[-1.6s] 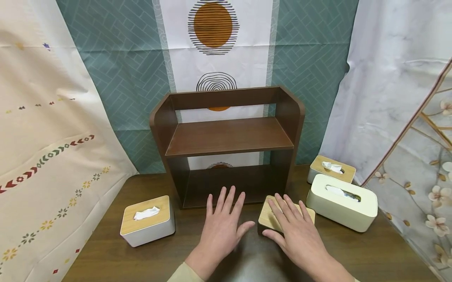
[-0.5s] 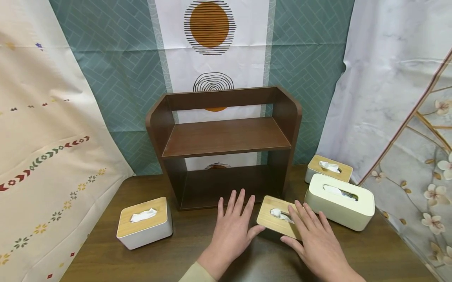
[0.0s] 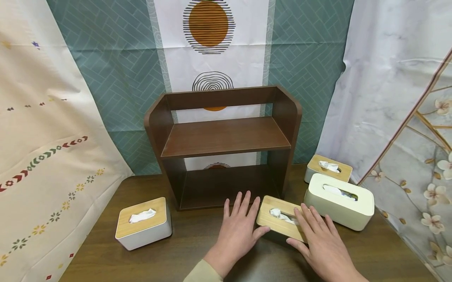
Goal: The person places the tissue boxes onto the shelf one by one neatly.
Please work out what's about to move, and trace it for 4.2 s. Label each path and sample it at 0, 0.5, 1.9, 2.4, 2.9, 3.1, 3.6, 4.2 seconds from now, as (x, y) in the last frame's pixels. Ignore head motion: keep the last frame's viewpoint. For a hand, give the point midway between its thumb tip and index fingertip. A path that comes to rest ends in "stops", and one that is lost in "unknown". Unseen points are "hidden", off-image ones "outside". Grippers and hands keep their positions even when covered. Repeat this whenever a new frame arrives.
dark green tissue box with wooden lid: (284, 221) (284, 221) (284, 221) (284, 221) (286, 222) (285, 223) (283, 223) (273, 217)
right hand: (290, 225) (295, 228) (299, 232) (299, 232) (299, 232) (299, 231) (297, 230) (288, 224)

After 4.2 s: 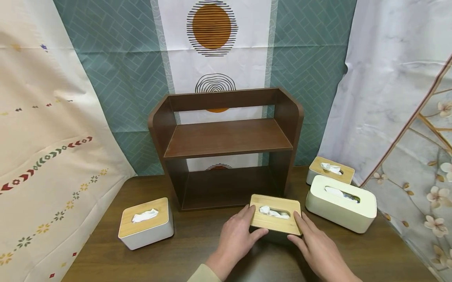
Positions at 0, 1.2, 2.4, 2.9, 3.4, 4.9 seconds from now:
dark green tissue box with wooden lid: (275, 218) (256, 199) (253, 188) stops
left hand: (259, 219) (242, 204) (238, 193) (238, 191) (236, 193) (235, 194)
right hand: (289, 225) (271, 200) (266, 187) stops

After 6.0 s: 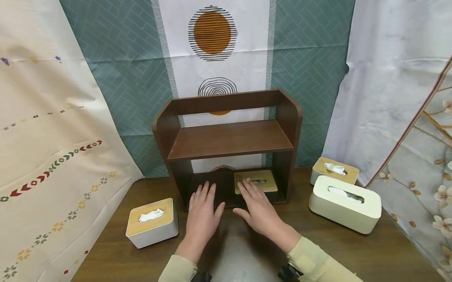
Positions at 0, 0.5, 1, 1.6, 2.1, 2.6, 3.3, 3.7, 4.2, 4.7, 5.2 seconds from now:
white tissue box with wooden lid: (152, 222) (152, 222) (152, 222) (152, 222) (152, 222) (152, 222) (152, 222) (153, 222) (154, 222) (158, 223) (169, 222)
left hand: (217, 195) (197, 197) (173, 202) (152, 210) (142, 215) (138, 220) (137, 225) (134, 226) (138, 226) (142, 228) (154, 228)
right hand: (234, 197) (215, 203) (197, 209) (183, 216) (174, 223) (170, 228) (165, 232) (163, 233) (164, 231) (168, 234) (179, 233)

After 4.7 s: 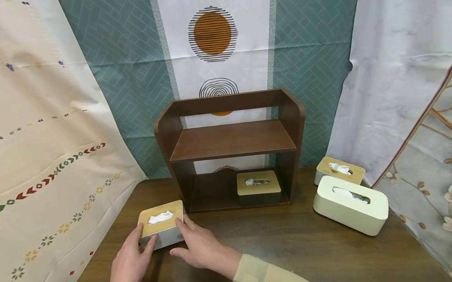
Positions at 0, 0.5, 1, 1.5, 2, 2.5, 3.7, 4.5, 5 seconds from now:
white tissue box with wooden lid: (161, 224) (172, 223) (183, 223) (199, 218) (207, 212) (213, 203) (212, 193) stops
left hand: (145, 230) (157, 230) (169, 230) (183, 225) (192, 218) (198, 210) (200, 200) stops
right hand: (170, 235) (181, 235) (193, 235) (208, 230) (216, 222) (222, 212) (222, 202) (224, 203) (226, 202)

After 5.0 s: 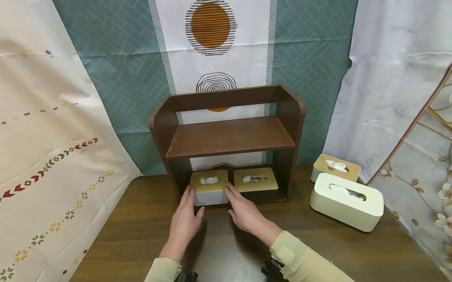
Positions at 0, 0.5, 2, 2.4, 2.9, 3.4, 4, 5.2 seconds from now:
left hand: (196, 199) (196, 199) (230, 203) (250, 207) (277, 211) (293, 208) (307, 205) (324, 198)
right hand: (224, 200) (223, 200) (252, 207) (270, 207) (289, 205) (308, 206) (329, 205) (354, 205)

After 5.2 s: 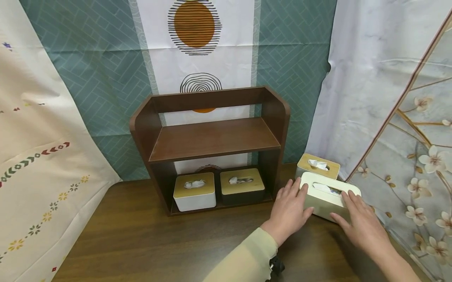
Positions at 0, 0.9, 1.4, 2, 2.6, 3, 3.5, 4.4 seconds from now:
large pale green tissue box: (328, 199) (328, 199) (329, 199) (329, 200) (326, 203) (326, 207) stops
right hand: (336, 202) (338, 205) (337, 205) (338, 206) (336, 211) (337, 213) (345, 211) (345, 211)

